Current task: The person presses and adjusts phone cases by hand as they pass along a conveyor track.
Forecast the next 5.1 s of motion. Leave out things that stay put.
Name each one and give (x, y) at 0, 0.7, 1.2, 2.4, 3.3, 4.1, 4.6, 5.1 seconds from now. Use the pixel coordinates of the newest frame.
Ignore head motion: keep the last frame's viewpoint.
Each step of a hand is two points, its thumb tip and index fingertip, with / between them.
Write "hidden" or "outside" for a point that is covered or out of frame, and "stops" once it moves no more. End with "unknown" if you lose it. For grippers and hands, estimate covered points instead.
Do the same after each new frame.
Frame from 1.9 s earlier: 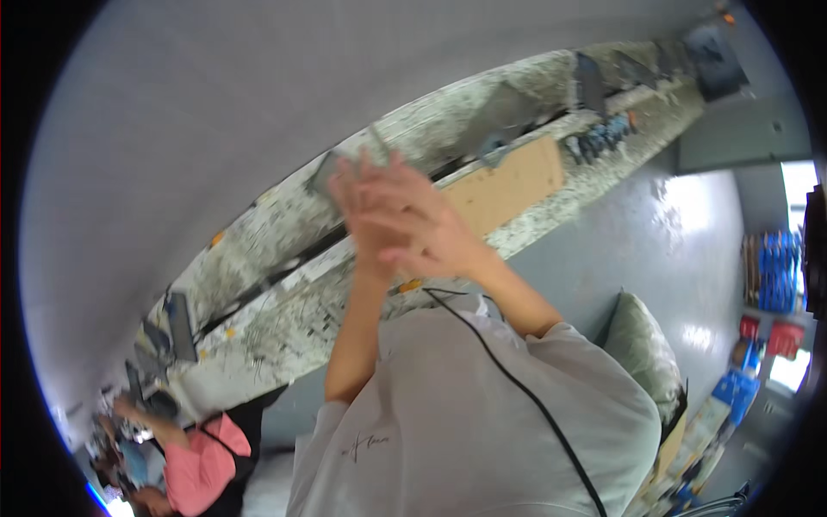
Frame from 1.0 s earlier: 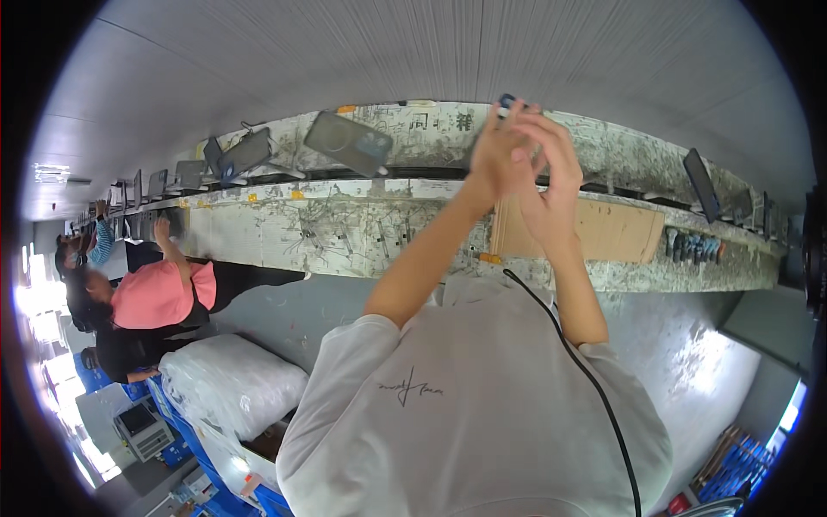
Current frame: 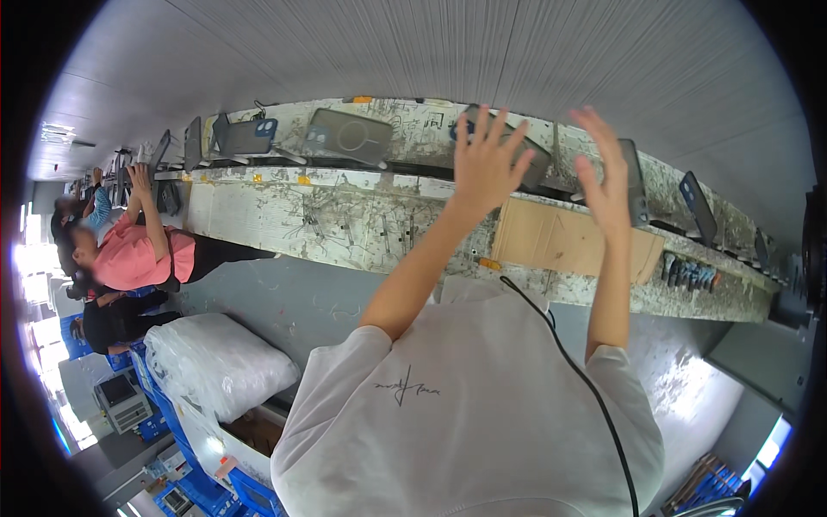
gray phone case: (631, 181) (711, 213) hidden hidden hidden hidden hidden hidden
gray phone case: (504, 145) (652, 186) (652, 186) hidden hidden hidden hidden hidden
gray phone case: (349, 136) (529, 150) (647, 191) hidden hidden hidden hidden hidden
gray phone case: (246, 136) (397, 128) (540, 155) (540, 155) hidden hidden hidden hidden
gray phone case: (193, 142) (193, 142) (371, 129) (676, 196) hidden hidden hidden hidden
gray phone case: hidden hidden (200, 143) (442, 116) (649, 188) hidden hidden hidden
gray phone case: hidden hidden hidden hidden (271, 130) (463, 128) (591, 172) (591, 172)
gray phone case: hidden hidden hidden hidden (212, 129) (212, 129) (433, 142) (569, 165)
gray phone case: hidden hidden hidden hidden hidden (217, 144) (217, 144) (442, 139)
left hand: (529, 151)/(524, 120) (436, 130)/(364, 108) (516, 248)/(512, 199) (409, 240)/(415, 229) (484, 263)/(491, 254) (507, 152)/(484, 107) (355, 175)/(348, 159) (490, 151)/(440, 105)
right hand: (569, 156)/(576, 117) (524, 156)/(520, 124) (399, 173)/(392, 134) (381, 153)/(398, 113) (421, 158)/(426, 130) (459, 164)/(485, 112) (421, 141)/(448, 98) (488, 127)/(505, 86)

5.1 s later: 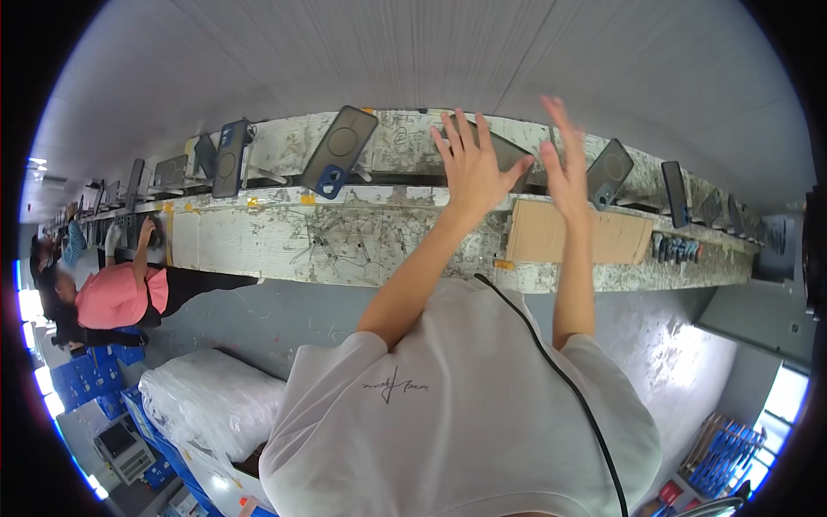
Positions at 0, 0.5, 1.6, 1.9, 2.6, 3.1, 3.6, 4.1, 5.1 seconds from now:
gray phone case: (491, 151) (603, 172) hidden hidden hidden hidden hidden hidden hidden
gray phone case: (340, 153) (471, 150) (675, 196) hidden hidden hidden hidden hidden hidden
gray phone case: hidden (231, 154) (490, 142) (563, 158) (670, 191) hidden hidden hidden hidden
gray phone case: hidden (172, 166) (343, 137) (423, 144) (598, 166) (598, 166) hidden hidden hidden
gray phone case: hidden hidden (232, 156) (232, 156) (474, 145) (591, 166) (591, 166) hidden hidden
gray phone case: hidden hidden (171, 166) (171, 166) (330, 140) (470, 145) (590, 166) (590, 166) hidden
gray phone case: hidden hidden hidden hidden (223, 157) (223, 157) (458, 145) (578, 164) hidden
gray phone case: hidden hidden hidden hidden hidden (212, 164) (306, 145) (440, 135) (643, 179)
gray phone case: hidden hidden hidden hidden hidden hidden hidden (201, 165) (436, 147)
left hand: (523, 160)/(471, 116) (381, 203)/(383, 188) (381, 144)/(365, 121) (462, 146)/(456, 115) (355, 161)/(354, 140) (507, 191)/(517, 157) (339, 167)/(339, 146) (486, 160)/(483, 122) (470, 135)/(429, 97)
right hand: (537, 141)/(546, 102) (439, 151)/(493, 114) (459, 152)/(478, 116) (545, 143)/(556, 113) (433, 154)/(467, 120) (429, 141)/(440, 103) (424, 152)/(444, 122) (447, 151)/(456, 102) (457, 133)/(480, 84)

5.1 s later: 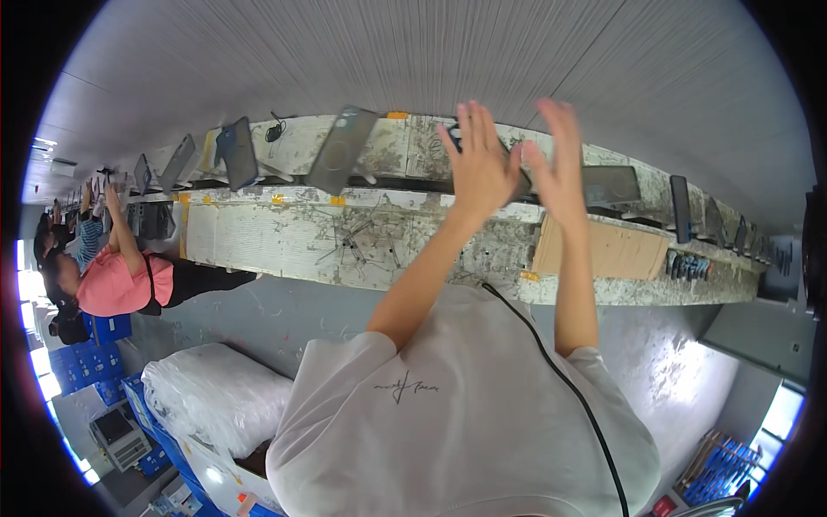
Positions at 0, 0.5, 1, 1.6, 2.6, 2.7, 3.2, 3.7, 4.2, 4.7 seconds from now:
gray phone case: (488, 160) (605, 182) (605, 182) hidden hidden hidden hidden hidden hidden hidden
gray phone case: (342, 150) (483, 154) (595, 185) (595, 185) hidden hidden hidden hidden hidden hidden
gray phone case: (239, 153) (239, 153) (473, 149) (615, 183) hidden hidden hidden hidden hidden hidden
gray phone case: hidden (233, 154) (233, 154) (492, 163) (676, 211) (676, 211) hidden hidden hidden hidden
gray phone case: hidden hidden (225, 161) (343, 154) (603, 191) (603, 191) (603, 191) hidden hidden hidden
gray phone case: hidden hidden hidden (235, 161) (483, 159) (507, 161) (609, 188) (609, 188) hidden hidden
gray phone case: hidden hidden hidden (174, 171) (333, 152) (361, 148) (500, 158) (500, 158) (500, 158) hidden
gray phone case: hidden hidden hidden hidden (224, 167) (224, 167) (224, 167) (486, 162) (594, 185) (594, 185)
gray phone case: hidden hidden hidden hidden (165, 177) (165, 177) (165, 177) (326, 151) (448, 152) (601, 180)
gray phone case: hidden hidden hidden hidden hidden hidden hidden (230, 160) (230, 160) (475, 156)
gray phone case: hidden hidden hidden hidden hidden hidden hidden hidden (226, 157) (330, 147)
left hand: (517, 151)/(480, 109) (361, 175)/(350, 156) (521, 171)/(483, 120) (392, 157)/(364, 128) (363, 159)/(333, 131) (391, 161)/(348, 118) (491, 251)/(466, 180) (371, 161)/(340, 124) (483, 222)/(463, 177) (363, 182)/(344, 159)
right hand: (515, 150)/(538, 104) (440, 163)/(486, 120) (472, 166)/(497, 113) (452, 164)/(473, 131) (442, 152)/(474, 119) (469, 156)/(496, 124) (371, 173)/(383, 129) (455, 166)/(476, 132) (438, 150)/(441, 118) (452, 154)/(453, 127)

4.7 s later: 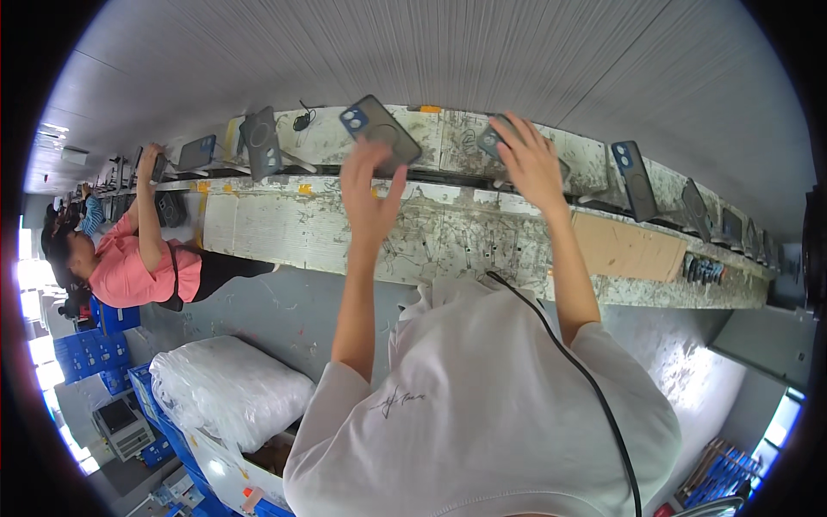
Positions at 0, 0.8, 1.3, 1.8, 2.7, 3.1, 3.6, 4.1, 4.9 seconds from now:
gray phone case: (521, 151) (671, 201) hidden hidden hidden hidden hidden hidden hidden
gray phone case: (380, 133) (592, 167) (592, 167) hidden hidden hidden hidden hidden hidden
gray phone case: (262, 142) (455, 135) (577, 169) (664, 199) hidden hidden hidden hidden hidden
gray phone case: hidden (319, 141) (443, 132) (582, 172) hidden hidden hidden hidden hidden
gray phone case: hidden (233, 145) (233, 145) (428, 137) (644, 188) (644, 188) hidden hidden hidden
gray phone case: hidden hidden (221, 146) (221, 146) (541, 154) (621, 177) (621, 177) hidden hidden
gray phone case: hidden hidden hidden (222, 148) (222, 148) (509, 154) (616, 181) hidden hidden
gray phone case: hidden hidden hidden hidden (276, 137) (363, 138) (484, 149) (611, 175) hidden
gray phone case: hidden hidden hidden hidden hidden (253, 140) (253, 140) (489, 148) (651, 191)
gray phone case: hidden hidden hidden hidden hidden hidden hidden (245, 148) (407, 143)
left hand: (407, 172)/(388, 148) (477, 258)/(483, 246) (497, 139)/(458, 97) (481, 256)/(496, 242) (536, 213)/(538, 172) (408, 144)/(370, 117) (530, 182)/(492, 137) (394, 191)/(366, 171) (514, 254)/(516, 232)
right hand: (493, 149)/(494, 122) (405, 148)/(440, 104) (579, 147)/(586, 123) (415, 160)/(406, 121) (433, 162)/(430, 128) (485, 166)/(504, 120) (472, 166)/(476, 117) (471, 161)/(474, 120) (408, 168)/(402, 124)

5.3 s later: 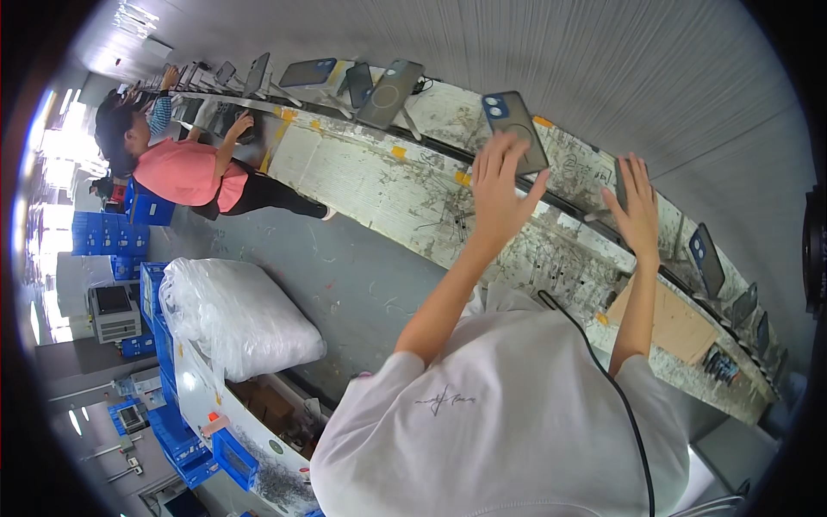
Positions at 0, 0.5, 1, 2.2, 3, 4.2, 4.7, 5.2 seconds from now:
gray phone case: (624, 194) (700, 264) hidden hidden hidden hidden hidden hidden
gray phone case: (514, 132) (626, 187) (701, 255) hidden hidden hidden hidden hidden
gray phone case: (389, 93) (389, 93) (624, 191) hidden hidden hidden hidden hidden
gray phone case: hidden hidden (384, 91) (653, 213) (735, 289) hidden hidden hidden
gray phone case: hidden hidden (312, 72) (546, 136) (689, 239) hidden hidden hidden
gray phone case: hidden hidden hidden (412, 95) (601, 179) hidden hidden hidden
gray phone case: hidden hidden hidden hidden (363, 79) (628, 194) (707, 251) (707, 251)
gray phone case: hidden hidden hidden hidden (292, 65) (505, 119) (632, 184) (701, 256)
gray phone case: hidden hidden hidden hidden hidden (384, 91) (384, 91) (622, 191)
gray phone case: hidden hidden hidden hidden hidden hidden (400, 81) (513, 124)
left hand: (545, 175)/(524, 142) (634, 223)/(618, 164) (542, 178)/(534, 161) (568, 165)/(516, 105) (502, 175)/(506, 166) (547, 143)/(507, 103) (608, 251)/(610, 194) (536, 144)/(544, 126)
right hand: (602, 192)/(621, 158) (621, 197)/(631, 162) (592, 188)/(622, 157) (638, 198)/(646, 172) (583, 182)/(604, 150) (607, 204)/(642, 181) (598, 209)/(623, 172) (607, 189)/(624, 161)

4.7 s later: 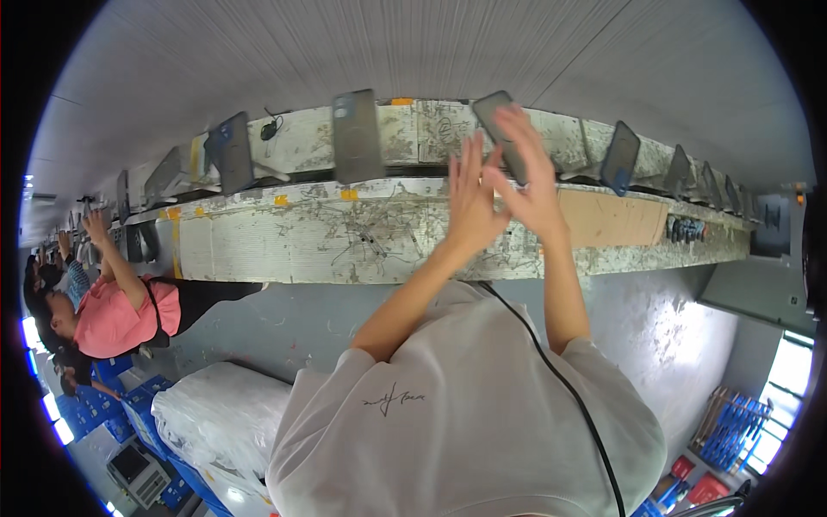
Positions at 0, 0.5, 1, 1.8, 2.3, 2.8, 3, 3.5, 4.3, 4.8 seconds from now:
gray phone case: (507, 134) (616, 157) (616, 157) hidden hidden hidden hidden hidden hidden hidden
gray phone case: (357, 136) (504, 136) (606, 153) hidden hidden hidden hidden hidden hidden hidden
gray phone case: (233, 153) (355, 137) (495, 140) (649, 170) hidden hidden hidden hidden hidden hidden
gray phone case: hidden (229, 163) (229, 163) (562, 156) (647, 170) hidden hidden hidden hidden hidden
gray phone case: hidden hidden (217, 172) (434, 144) (678, 207) (678, 207) (678, 207) hidden hidden hidden
gray phone case: hidden hidden hidden (281, 156) (403, 134) (542, 141) (589, 147) (667, 178) hidden hidden
gray phone case: hidden hidden hidden (190, 175) (190, 175) (410, 135) (471, 134) (595, 157) hidden hidden
gray phone case: hidden hidden hidden hidden (183, 177) (183, 177) (183, 177) (453, 131) (632, 161) (632, 161)
gray phone case: hidden hidden hidden hidden hidden (206, 193) (206, 193) (206, 193) (541, 144) (631, 161)
gray phone case: hidden hidden hidden hidden hidden hidden hidden (204, 164) (204, 164) (529, 137)
gray phone case: hidden hidden hidden hidden hidden hidden hidden hidden (252, 159) (385, 139)
left hand: (518, 199)/(494, 144) (393, 139)/(394, 116) (538, 201)/(554, 163) (476, 139)/(459, 114) (493, 246)/(500, 227) (451, 144)/(434, 102) (512, 139)/(492, 102) (476, 227)/(482, 214) (530, 196)/(536, 158) (438, 163)/(414, 133)
right hand: (485, 172)/(495, 122) (489, 140)/(496, 105) (478, 148)/(481, 107) (536, 146)/(553, 110) (395, 147)/(397, 107) (523, 145)/(519, 121) (582, 126)/(582, 108) (417, 128)/(465, 98) (471, 144)/(479, 107) (495, 127)/(518, 108)

